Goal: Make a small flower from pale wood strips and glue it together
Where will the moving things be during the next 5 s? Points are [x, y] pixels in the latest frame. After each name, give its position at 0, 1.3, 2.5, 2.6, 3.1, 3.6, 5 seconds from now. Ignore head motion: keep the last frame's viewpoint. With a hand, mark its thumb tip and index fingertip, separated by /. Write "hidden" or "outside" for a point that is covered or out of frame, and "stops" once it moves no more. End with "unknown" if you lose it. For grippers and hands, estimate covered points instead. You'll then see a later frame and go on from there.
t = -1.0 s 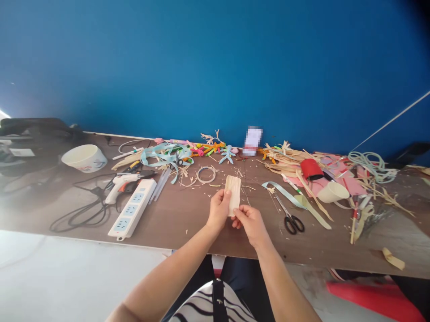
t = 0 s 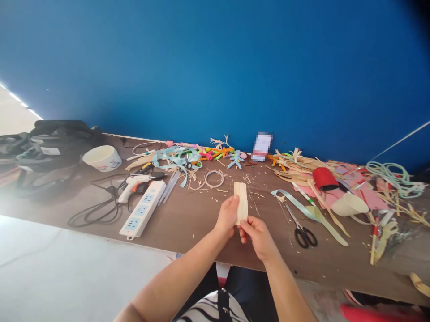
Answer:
folded pale wood strip: [241, 201] [241, 196] [245, 194] [245, 194] [245, 195] [243, 196] [251, 196]
left hand: [239, 195]/[240, 206] [246, 206]/[246, 209] [247, 215]/[250, 211] [247, 216]/[250, 210] [247, 216]/[250, 210] [247, 217]/[247, 211] [244, 208]/[244, 208]
right hand: [241, 220]/[239, 228] [246, 215]/[246, 216] [246, 215]/[250, 218] [247, 215]/[250, 218] [247, 215]/[251, 220] [245, 216]/[248, 220] [245, 213]/[245, 216]

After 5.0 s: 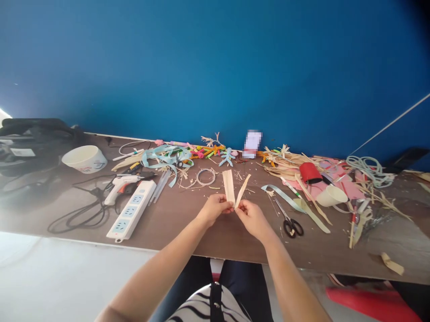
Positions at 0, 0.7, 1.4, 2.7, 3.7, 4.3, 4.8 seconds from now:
left hand: [235, 204]/[235, 204] [236, 206]/[236, 208] [233, 210]/[237, 209] [218, 170]/[216, 162] [247, 202]/[246, 204] [241, 203]/[239, 202] [238, 205]/[236, 205]
right hand: [236, 208]/[236, 211] [237, 210]/[237, 210] [236, 212]/[236, 214] [242, 213]/[245, 214] [241, 204]/[242, 206] [296, 213]/[291, 212] [348, 230]/[351, 234]

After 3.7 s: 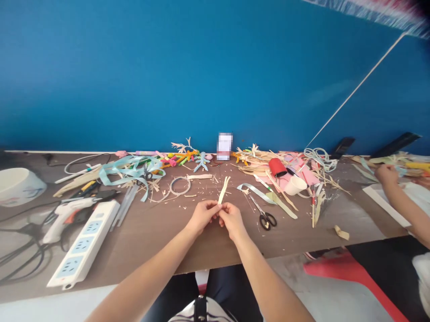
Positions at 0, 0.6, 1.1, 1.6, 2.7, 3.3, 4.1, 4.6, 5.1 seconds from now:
folded pale wood strip: [223, 191] [219, 193] [216, 196] [214, 197] [217, 195] [269, 267] [217, 200] [219, 200] [211, 204]
thin wooden stick: [314, 216] [314, 216] [315, 208] [314, 217] [253, 235] [323, 197] [211, 201] [211, 195] [206, 198]
narrow red strip: [314, 200] [314, 200] [314, 200] [312, 197] [238, 224] [254, 290] hidden hidden hidden
left hand: [222, 206]/[222, 207] [216, 208]/[215, 207] [213, 211]/[213, 211] [211, 211]/[210, 207] [217, 209]/[217, 211] [252, 283]/[257, 271] [218, 210]/[214, 209] [217, 210]/[212, 208] [214, 209]/[210, 207]
right hand: [217, 209]/[219, 211] [268, 207]/[264, 207] [309, 213]/[312, 216] [316, 212]/[315, 212] [261, 243]/[257, 242] [300, 212]/[298, 210] [224, 213]/[220, 204] [220, 210]/[215, 205] [217, 211]/[212, 204]

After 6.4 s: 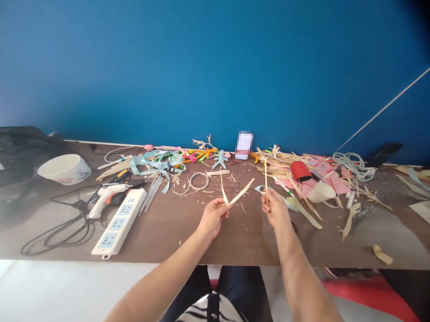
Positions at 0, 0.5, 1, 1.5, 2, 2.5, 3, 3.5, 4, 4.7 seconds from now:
folded pale wood strip: [235, 197] [243, 190] [235, 203] [230, 191] [241, 189] [243, 189] [241, 188] [244, 187] [244, 185] [243, 190]
thin wooden stick: [266, 179] [222, 198] [227, 192] [270, 175] [262, 182] stops
left hand: [232, 205]/[228, 204] [235, 206]/[236, 205] [236, 208]/[235, 211] [227, 203]/[226, 203] [236, 197]/[237, 196] [236, 200]/[239, 199] [235, 199]/[238, 198] [236, 199]/[238, 198] [234, 199]/[236, 199] [237, 206]/[236, 207]
right hand: [267, 189]/[266, 190] [238, 207]/[234, 200] [245, 203]/[237, 196] [277, 184]/[278, 180] [238, 195]/[238, 199] [238, 197]/[237, 200] [238, 196]/[237, 199] [236, 196]/[238, 197] [236, 194]/[237, 197] [238, 201]/[240, 205]

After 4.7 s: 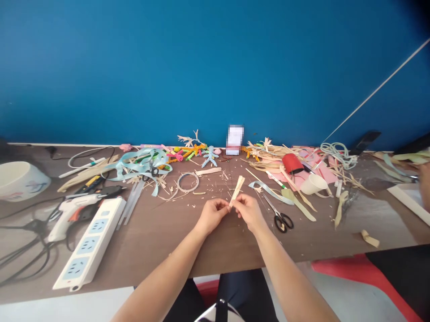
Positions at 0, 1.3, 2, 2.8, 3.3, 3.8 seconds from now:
folded pale wood strip: [237, 190] [210, 182] [208, 182] stops
black-handled scissors: [278, 216] [277, 220] [228, 207] [230, 207] [230, 208] [231, 211]
left hand: [232, 207]/[231, 209] [216, 188]/[214, 191] stops
right hand: [232, 201]/[234, 206] [275, 227]/[275, 225] [226, 219]/[233, 215] [225, 216]/[233, 212] [226, 217]/[233, 216] [226, 218]/[234, 218]

